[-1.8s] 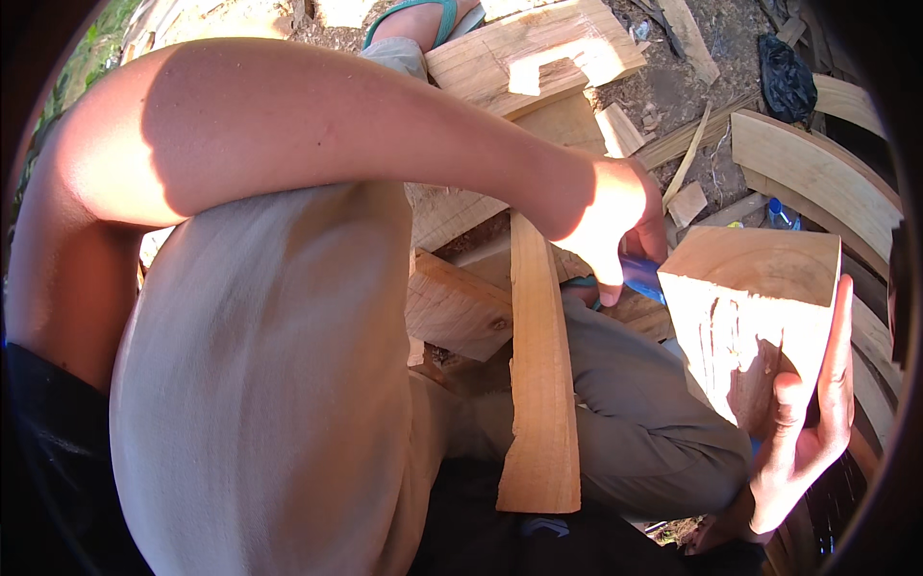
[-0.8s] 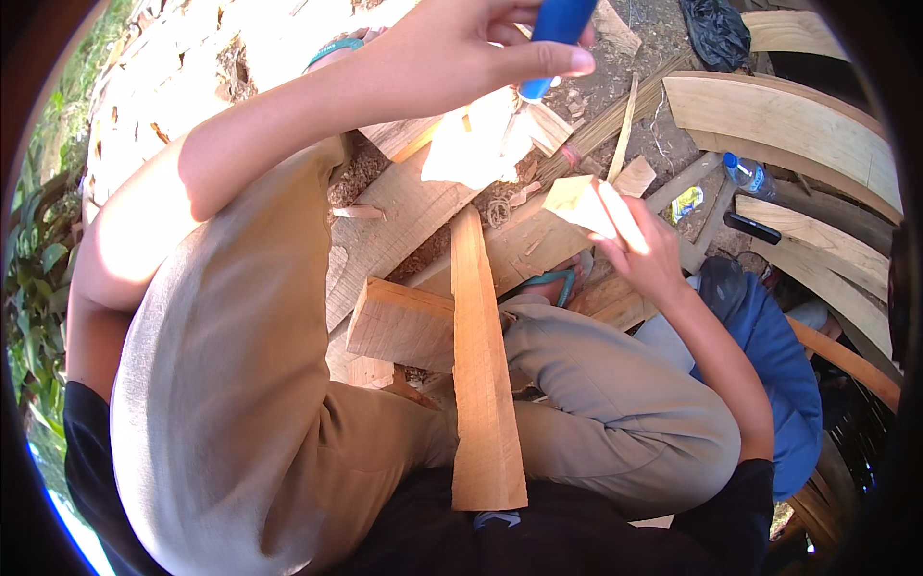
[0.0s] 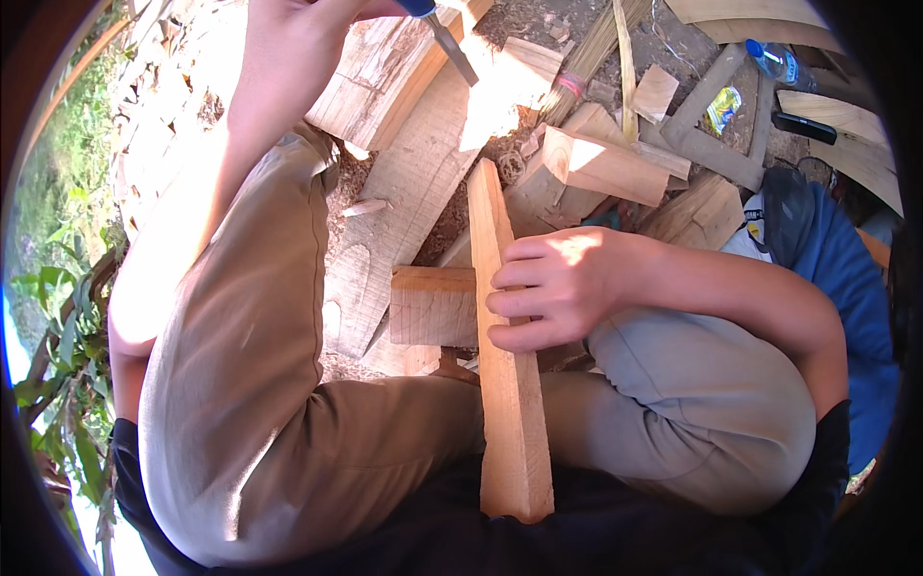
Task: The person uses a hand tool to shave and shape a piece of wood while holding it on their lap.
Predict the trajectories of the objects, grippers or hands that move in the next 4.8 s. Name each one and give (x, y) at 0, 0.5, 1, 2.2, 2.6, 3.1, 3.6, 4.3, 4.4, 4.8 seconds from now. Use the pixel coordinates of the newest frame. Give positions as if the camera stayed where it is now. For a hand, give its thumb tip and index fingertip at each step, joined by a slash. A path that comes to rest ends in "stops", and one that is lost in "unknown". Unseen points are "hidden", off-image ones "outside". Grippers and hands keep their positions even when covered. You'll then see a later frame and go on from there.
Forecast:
blue-handled chisel: (433, 22) (416, 2) (421, 25) (471, 119) (463, 97) (465, 79) (460, 88) (452, 49) (454, 53) (513, 111)
long curved tapered wood piece: (508, 346) (507, 337) (490, 355) (472, 379) (488, 383) (489, 399) (521, 376) (533, 378) (538, 385) (554, 412)
left hand: outside outside outside (485, 118)/(505, 83) (483, 78)/(498, 42) outside (453, 6)/outside (452, 0)/outside outside (529, 99)/(533, 78)
right hand: (524, 323)/(509, 321) (535, 331)/(517, 328) (508, 353)/(506, 347) (602, 203)/(595, 112) (516, 319)/(489, 336) (502, 306)/(479, 325) (528, 290)/(508, 286) (568, 315)/(542, 326) (570, 320)/(544, 336) (576, 346)/(557, 353)

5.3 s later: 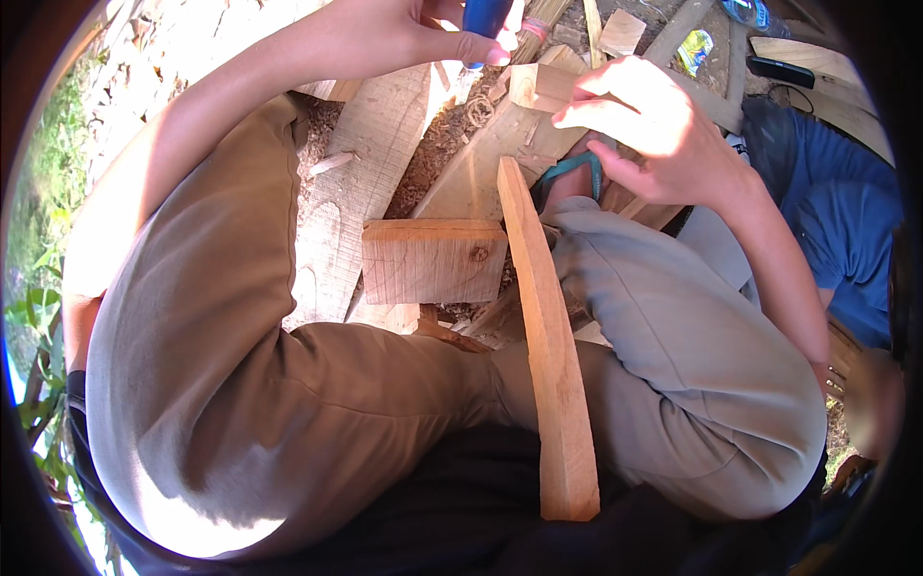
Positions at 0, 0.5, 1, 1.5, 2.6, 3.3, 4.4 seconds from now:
blue-handled chisel: (480, 36) outside hidden hidden hidden outside outside
long curved tapered wood piece: (552, 343) (545, 344) (499, 261) (628, 123) outside (415, 5) (400, 80)
left hand: (482, 58)/(490, 28) outside outside unknown
right hand: (608, 138)/(562, 120) (549, 279)/(535, 280) (522, 165)/(497, 172) (551, 1)/outside (440, 42)/(471, 11) (425, 71)/(462, 50) (374, 69)/(385, 42)

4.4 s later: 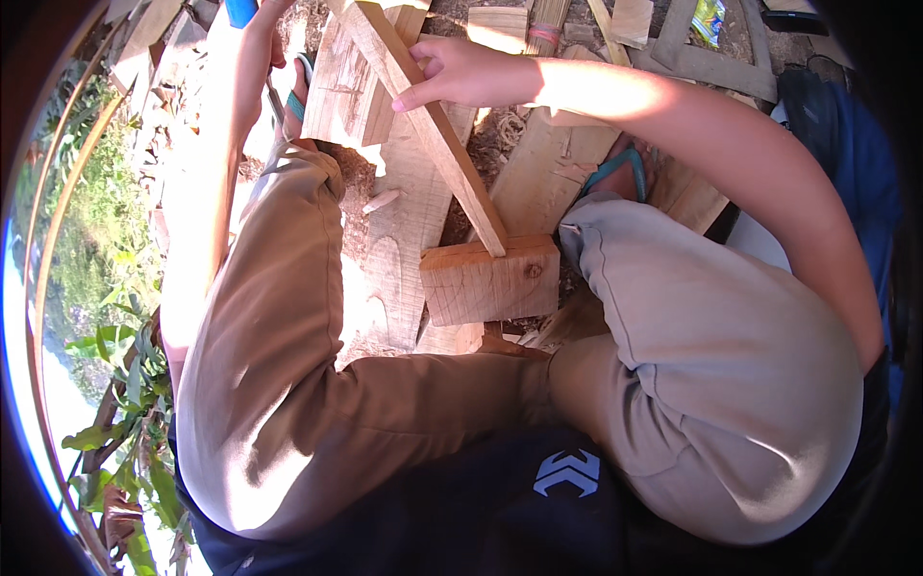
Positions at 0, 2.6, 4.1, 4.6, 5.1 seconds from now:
blue-handled chisel: (252, 36) outside (262, 14) (305, 52) (368, 113)
long curved tapered wood piece: (425, 115) (455, 124) stops
right hand: (395, 113)/(403, 79) (489, 148)/(469, 130) (860, 259)/(870, 184) unknown

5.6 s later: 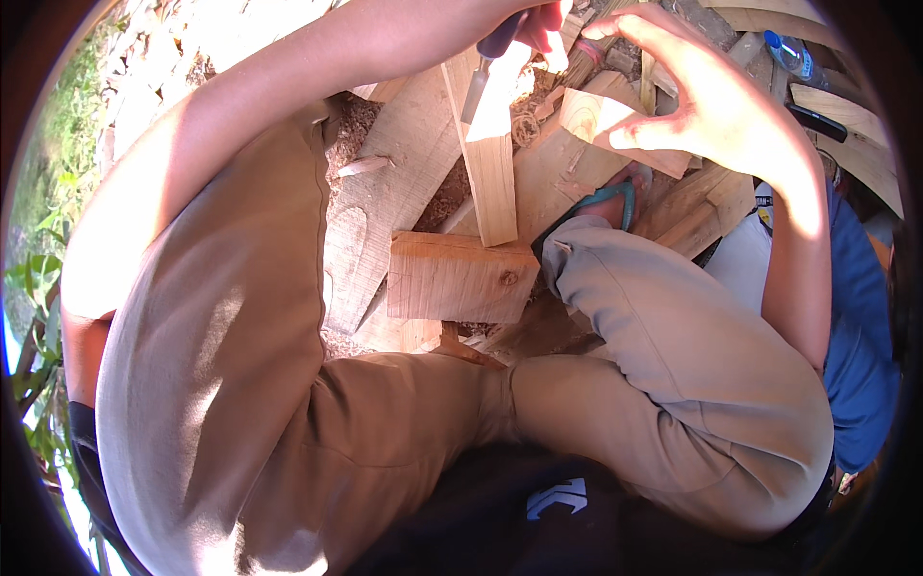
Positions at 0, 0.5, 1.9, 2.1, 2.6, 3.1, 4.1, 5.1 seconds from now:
blue-handled chisel: (490, 52) (478, 103) (484, 84) outside (760, 141) hidden hidden outside
long curved tapered wood piece: (486, 122) (486, 122) (486, 122) (486, 122) (486, 122) (486, 122) (463, 80) (363, 184)
left hand: outside outside/(543, 15) outside unknown
right hand: (608, 128)/(561, 17) (498, 116)/(479, 68) (471, 118)/(490, 82) (693, 80)/outside (721, 216)/(756, 116) unknown

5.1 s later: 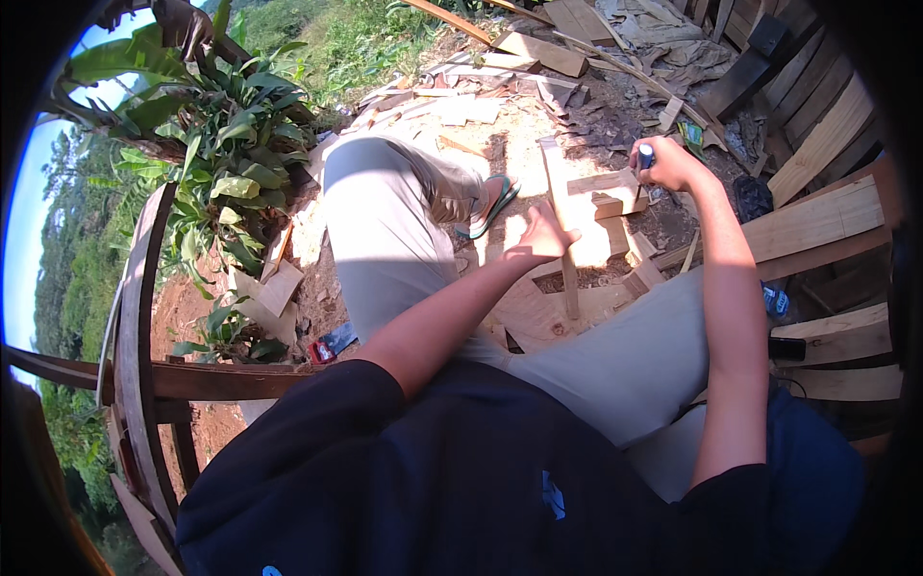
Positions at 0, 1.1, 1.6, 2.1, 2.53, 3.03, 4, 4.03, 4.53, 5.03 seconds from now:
blue-handled chisel: (645, 161) (638, 160) (597, 184) (586, 217) (597, 202) (574, 212) (594, 235) (594, 238) (553, 246) (616, 216)
long curved tapered wood piece: (560, 223) (548, 204) (483, 200) (499, 207) (492, 219) (493, 232) (501, 264) (501, 266) (485, 259) (508, 256)
left hand: (574, 235)/(550, 208) (563, 224)/(552, 203) (505, 202)/(506, 189) (506, 207)/(490, 175) (482, 202)/(472, 186) (480, 222)/(471, 202) (480, 251)/(471, 240) (479, 254)/(471, 241) (464, 256)/(458, 233) (483, 235)/(462, 231)
right hand: (641, 176)/(635, 163) (639, 174)/(634, 165) (596, 196)/(591, 185) (584, 230)/(580, 219) (596, 218)/(592, 203) (575, 231)/(564, 213) (594, 248)/(588, 233) (596, 252)/(588, 237) (551, 265)/(552, 234) (611, 237)/(611, 204)

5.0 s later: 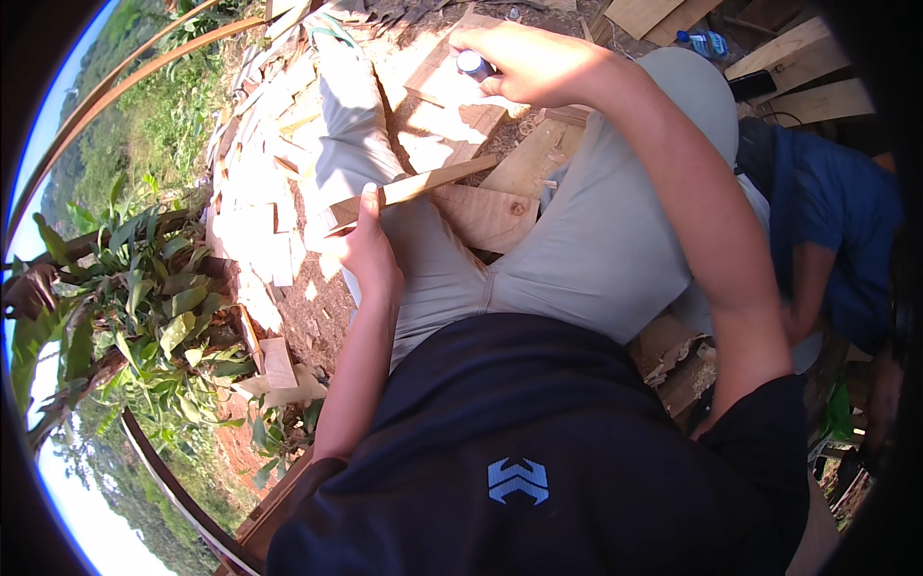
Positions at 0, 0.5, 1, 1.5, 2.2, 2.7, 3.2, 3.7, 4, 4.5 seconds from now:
blue-handled chisel: (476, 66) (466, 124) (444, 139) (445, 150) (474, 101) (476, 115) (482, 118) (504, 112) (494, 119) (483, 116)
long curved tapered wood piece: (408, 189) (412, 204) (412, 211) (413, 234) (425, 214) (462, 236) (476, 235) (482, 227) (481, 228) (481, 214)
left hand: (368, 191)/(353, 200) (360, 254)/(335, 230) (370, 135)/(370, 98) (465, 189)/(462, 158) (462, 190)/(472, 155) (488, 196)/(483, 173) (496, 183)/(492, 170) (507, 189)/(494, 173) (503, 175)/(485, 152) (493, 125)/(490, 105)
right hand: (488, 92)/(461, 58) (489, 140)/(455, 113) (462, 156)/(439, 135) (471, 164)/(457, 153) (516, 110)/(490, 100) (515, 117)/(482, 103) (510, 119)/(482, 112) (529, 113)/(506, 105) (512, 120)/(491, 114) (495, 122)/(481, 110)

